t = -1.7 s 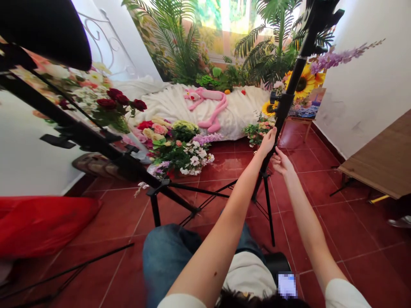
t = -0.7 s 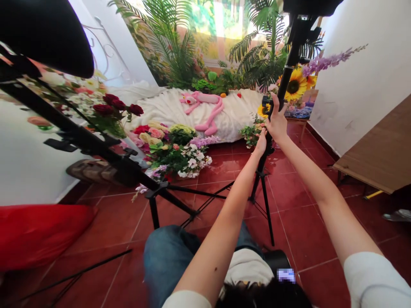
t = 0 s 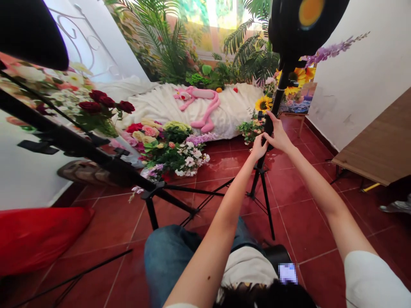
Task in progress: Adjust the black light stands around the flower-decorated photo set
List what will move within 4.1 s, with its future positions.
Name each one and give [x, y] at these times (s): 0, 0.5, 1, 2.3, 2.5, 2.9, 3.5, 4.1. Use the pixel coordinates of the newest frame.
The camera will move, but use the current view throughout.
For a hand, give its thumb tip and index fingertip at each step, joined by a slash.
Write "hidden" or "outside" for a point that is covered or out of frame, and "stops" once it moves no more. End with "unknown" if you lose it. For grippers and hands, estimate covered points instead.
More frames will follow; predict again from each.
black light stand with dome reflector: [90, 151] [90, 151] [90, 151] [90, 151] [90, 151] [90, 151] [90, 151] [58, 151]
left hand: [269, 140]/[267, 135] [270, 138]/[267, 134] [270, 138]/[267, 135] [270, 138]/[268, 135] [270, 138]/[268, 135] [270, 138]/[268, 135] [253, 152]/[254, 147] [110, 160]/[100, 170]
right hand: [267, 133]/[265, 115] [273, 149]/[274, 145] [264, 149]/[273, 148] [267, 147]/[273, 149] [266, 145]/[272, 148] [265, 142]/[274, 153] [266, 142]/[274, 155] [269, 142]/[274, 157]

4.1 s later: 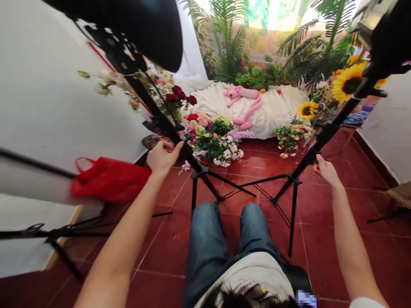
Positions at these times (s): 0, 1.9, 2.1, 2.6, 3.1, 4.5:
black light stand with round LED lamp: [324, 139] [293, 169] stops
black light stand with dome reflector: [172, 134] [118, 129] [118, 127] [117, 129] [107, 119] [134, 121]
left hand: [183, 143]/[175, 148] [183, 143]/[179, 141] stops
right hand: [317, 154]/[318, 172] [184, 134]/[190, 140] [185, 135]/[189, 138] [176, 142]/[179, 140] [148, 126]/[163, 134] [183, 146]/[182, 134]

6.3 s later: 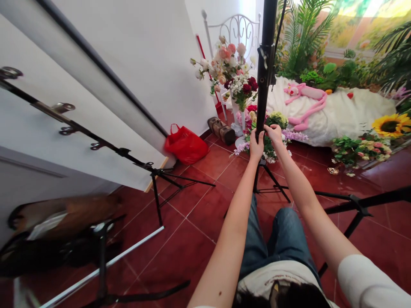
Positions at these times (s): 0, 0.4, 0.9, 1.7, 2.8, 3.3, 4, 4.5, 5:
black light stand with round LED lamp: [382, 198] [382, 198] [382, 198] hidden outside outside outside stops
black light stand with dome reflector: [261, 111] [262, 114] [271, 120] [311, 130] stops
left hand: [262, 130]/[261, 128] [266, 131]/[260, 129] [264, 137]/[258, 137] unknown
right hand: [262, 124]/[268, 125] [269, 135]/[272, 136] [336, 192]/[333, 189] outside outside outside outside outside outside

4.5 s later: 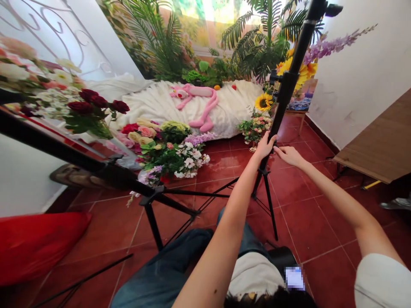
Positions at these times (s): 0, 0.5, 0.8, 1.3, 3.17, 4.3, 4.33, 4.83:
black light stand with round LED lamp: [277, 120] [277, 121] [278, 120] [277, 121] [258, 144] outside stops
black light stand with dome reflector: [74, 158] [74, 158] [74, 158] [74, 158] hidden outside outside outside
right hand: [272, 148]/[280, 157] [278, 144]/[278, 156] [274, 150]/[284, 153] [270, 147]/[276, 149] [272, 144]/[275, 158] [87, 144]/[102, 156] [87, 144]/[102, 156] [100, 157]/[123, 160]

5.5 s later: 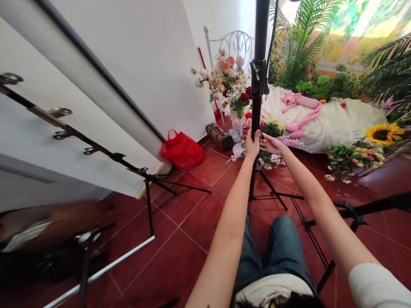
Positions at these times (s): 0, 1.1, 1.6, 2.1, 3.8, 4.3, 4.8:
black light stand with dome reflector: [256, 113] [256, 116] [256, 124] stops
left hand: [259, 129]/[259, 131] [258, 131]/[258, 133] [264, 143]/[256, 140] stops

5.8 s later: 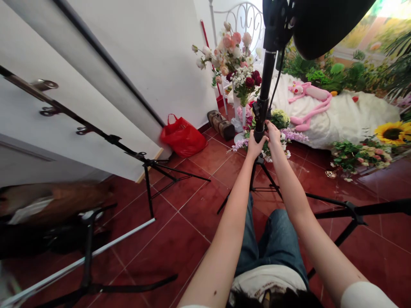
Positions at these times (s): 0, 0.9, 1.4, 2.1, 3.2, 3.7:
black light stand with round LED lamp: [378, 209] [378, 209] [378, 209] outside outside outside
left hand: [267, 135]/[259, 133] [269, 133]/[260, 130] [291, 160]/[283, 159] outside outside outside
right hand: [267, 117]/[263, 121] [356, 220]/[353, 217] [376, 234]/[373, 229] outside/[410, 230] outside outside

